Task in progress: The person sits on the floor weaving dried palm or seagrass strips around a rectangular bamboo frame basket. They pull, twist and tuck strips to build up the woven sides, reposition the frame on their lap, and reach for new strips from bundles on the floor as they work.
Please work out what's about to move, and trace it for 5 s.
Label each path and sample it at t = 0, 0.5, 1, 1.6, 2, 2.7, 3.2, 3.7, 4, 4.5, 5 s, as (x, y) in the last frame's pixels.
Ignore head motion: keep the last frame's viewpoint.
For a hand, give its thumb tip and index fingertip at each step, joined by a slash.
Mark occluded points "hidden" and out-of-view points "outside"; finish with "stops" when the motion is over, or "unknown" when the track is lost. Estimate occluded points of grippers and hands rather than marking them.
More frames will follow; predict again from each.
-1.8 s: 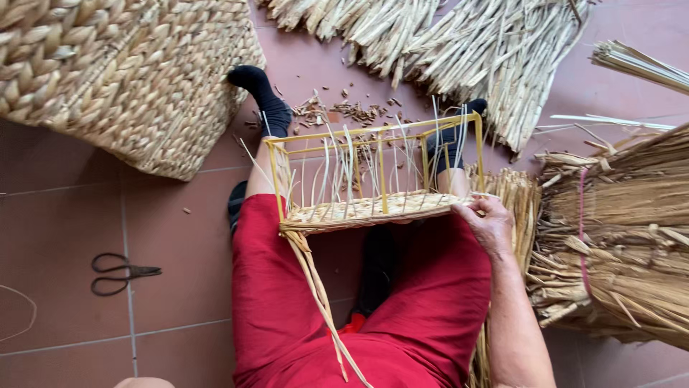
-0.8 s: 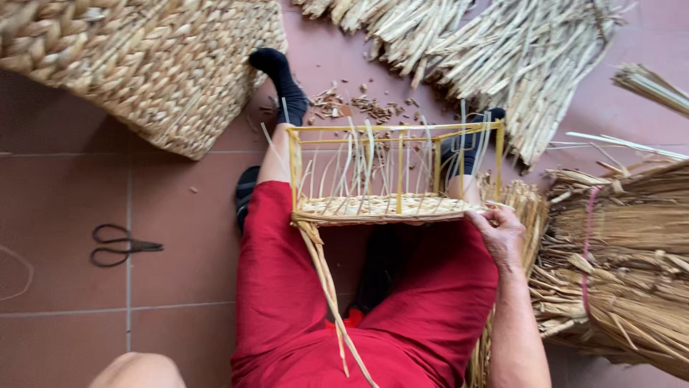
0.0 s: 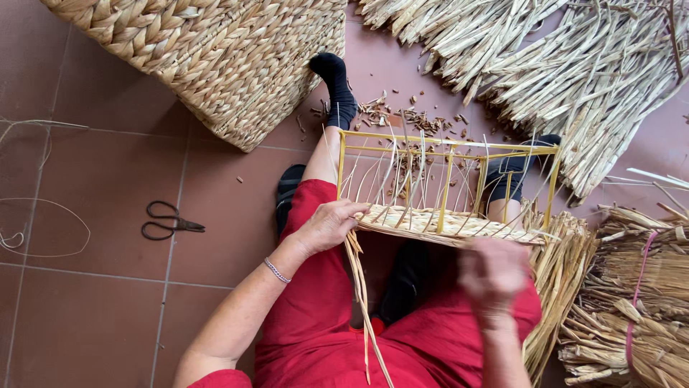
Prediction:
left hand: (355, 220)/(367, 207) (359, 231)/(370, 213) (359, 217)/(360, 206) (362, 210)/(353, 205) (363, 210)/(356, 197) (368, 228)/(372, 215) (365, 216)/(358, 206) (372, 233)/(375, 212) (368, 225)/(365, 217) (371, 213)/(368, 211) (371, 217)/(369, 188)
right hand: (470, 242)/(472, 241) (395, 232)/(392, 224) (404, 226)/(416, 226) (372, 241)/(385, 241) (352, 256)/(351, 237) (383, 225)/(386, 215) (375, 231)/(370, 223) (381, 220)/(383, 208) (381, 219)/(385, 214) (384, 247)/(382, 240) (398, 238)/(405, 233)

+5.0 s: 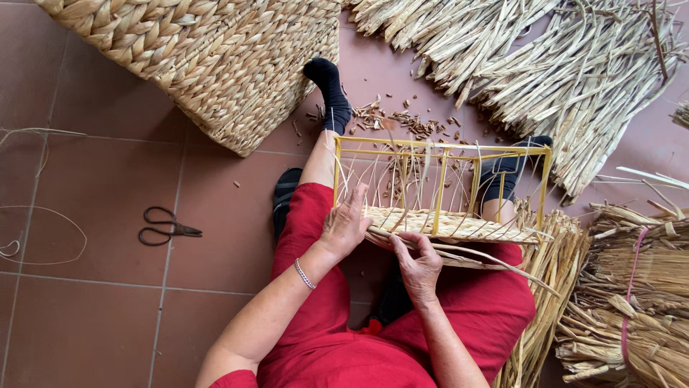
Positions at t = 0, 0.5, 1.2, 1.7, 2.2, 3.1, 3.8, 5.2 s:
left hand: (368, 220)/(365, 191) (381, 219)/(384, 210) (377, 224)/(374, 220) (383, 246)/(378, 231) (371, 226)/(376, 209) (377, 218)/(371, 215) (377, 222)/(384, 217) (383, 221)/(378, 214)
right hand: (394, 240)/(401, 234) (378, 270)/(386, 265) (386, 261)/(387, 253) (392, 220)/(396, 217) (414, 231)/(412, 235) (384, 228)/(400, 232) (379, 278)/(386, 275) (391, 240)/(386, 230)

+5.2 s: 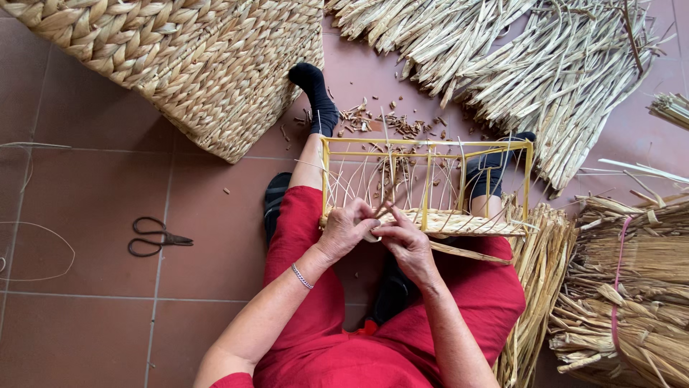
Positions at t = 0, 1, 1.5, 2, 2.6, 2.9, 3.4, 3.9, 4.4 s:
partly woven rectangular basket frame: (424, 186) (411, 188) (374, 182) (372, 179) (413, 184) stops
long dried weaving strip: hidden hidden hidden (516, 257) (514, 285) (483, 263) (455, 241) (455, 246) (451, 236)
left hand: (375, 222)/(370, 215) (365, 217)/(367, 208) (331, 219)/(333, 204) (327, 220)/(330, 207) (363, 225)/(362, 222) (364, 235)/(364, 234) (366, 239)/(365, 237) (370, 216)/(367, 212) (369, 216)/(373, 200)
right hand: (383, 240)/(378, 231) (399, 238)/(405, 231) (508, 255)/(510, 252) (513, 251)/(512, 245) (455, 253)/(456, 244) (404, 238)/(412, 235) (380, 230)/(402, 235) (388, 227)/(402, 225) (394, 253)/(389, 249)

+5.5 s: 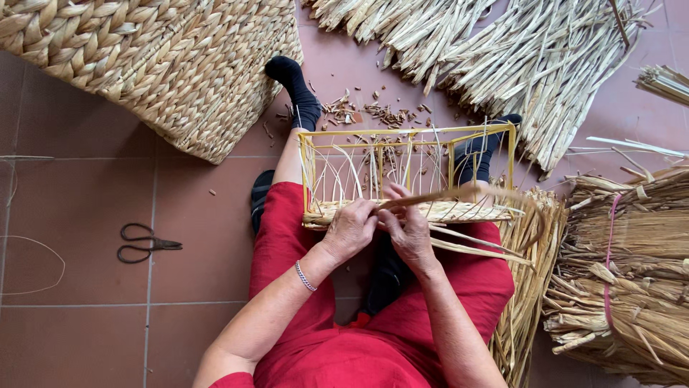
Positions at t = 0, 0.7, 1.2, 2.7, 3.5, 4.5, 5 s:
left hand: (376, 215)/(376, 208) (374, 222)/(376, 206) (372, 214)/(370, 209) (374, 208)/(379, 204) (371, 234)/(387, 214) (383, 218)/(389, 208) (387, 218)/(384, 212)
right hand: (386, 211)/(394, 187) (386, 221)/(383, 210) (394, 208)/(393, 210) (388, 253)/(379, 249) (393, 232)/(398, 225) (399, 214)/(410, 194) (398, 215)/(405, 212)

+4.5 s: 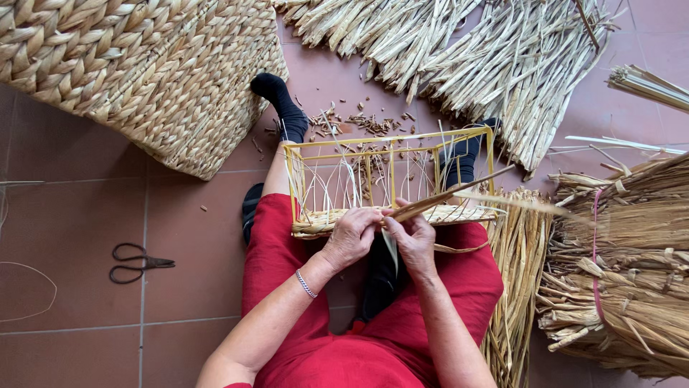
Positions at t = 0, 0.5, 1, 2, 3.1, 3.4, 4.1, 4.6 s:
left hand: (374, 225)/(379, 215) (379, 225)/(375, 220) (381, 214)/(372, 211) (372, 245)/(380, 233) (386, 206)/(376, 201) (386, 209)/(387, 210) (376, 227)/(385, 211) (377, 229)/(382, 221)
right hand: (390, 220)/(400, 200) (389, 221)/(395, 218) (388, 234)/(396, 232) (417, 254)/(416, 246) (401, 198)/(402, 186) (389, 195)/(389, 175) (405, 225)/(406, 224) (407, 238)/(408, 231)

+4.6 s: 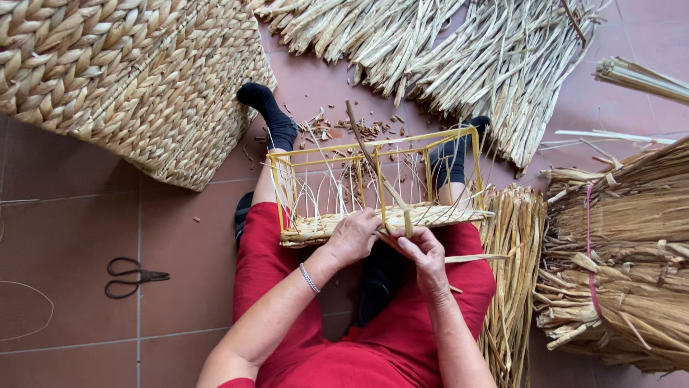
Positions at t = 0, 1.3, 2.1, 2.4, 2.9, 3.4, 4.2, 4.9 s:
partly woven rectangular basket frame: (377, 186) (367, 185) (355, 194) (347, 193) (339, 196) stops
left hand: (372, 232)/(376, 224) (387, 147)/(381, 145) (399, 141)/(393, 145) (409, 143)/(410, 140) (431, 137)/(427, 145) (429, 136)/(430, 130) (425, 136)/(430, 123) (424, 146)/(413, 154)
right hand: (402, 240)/(403, 233) (490, 267)/(474, 262) (465, 226)/(468, 219) (459, 225)/(457, 219) (453, 228)/(454, 222) (490, 251)/(482, 265) (443, 160)/(446, 169) (450, 187)/(449, 195)

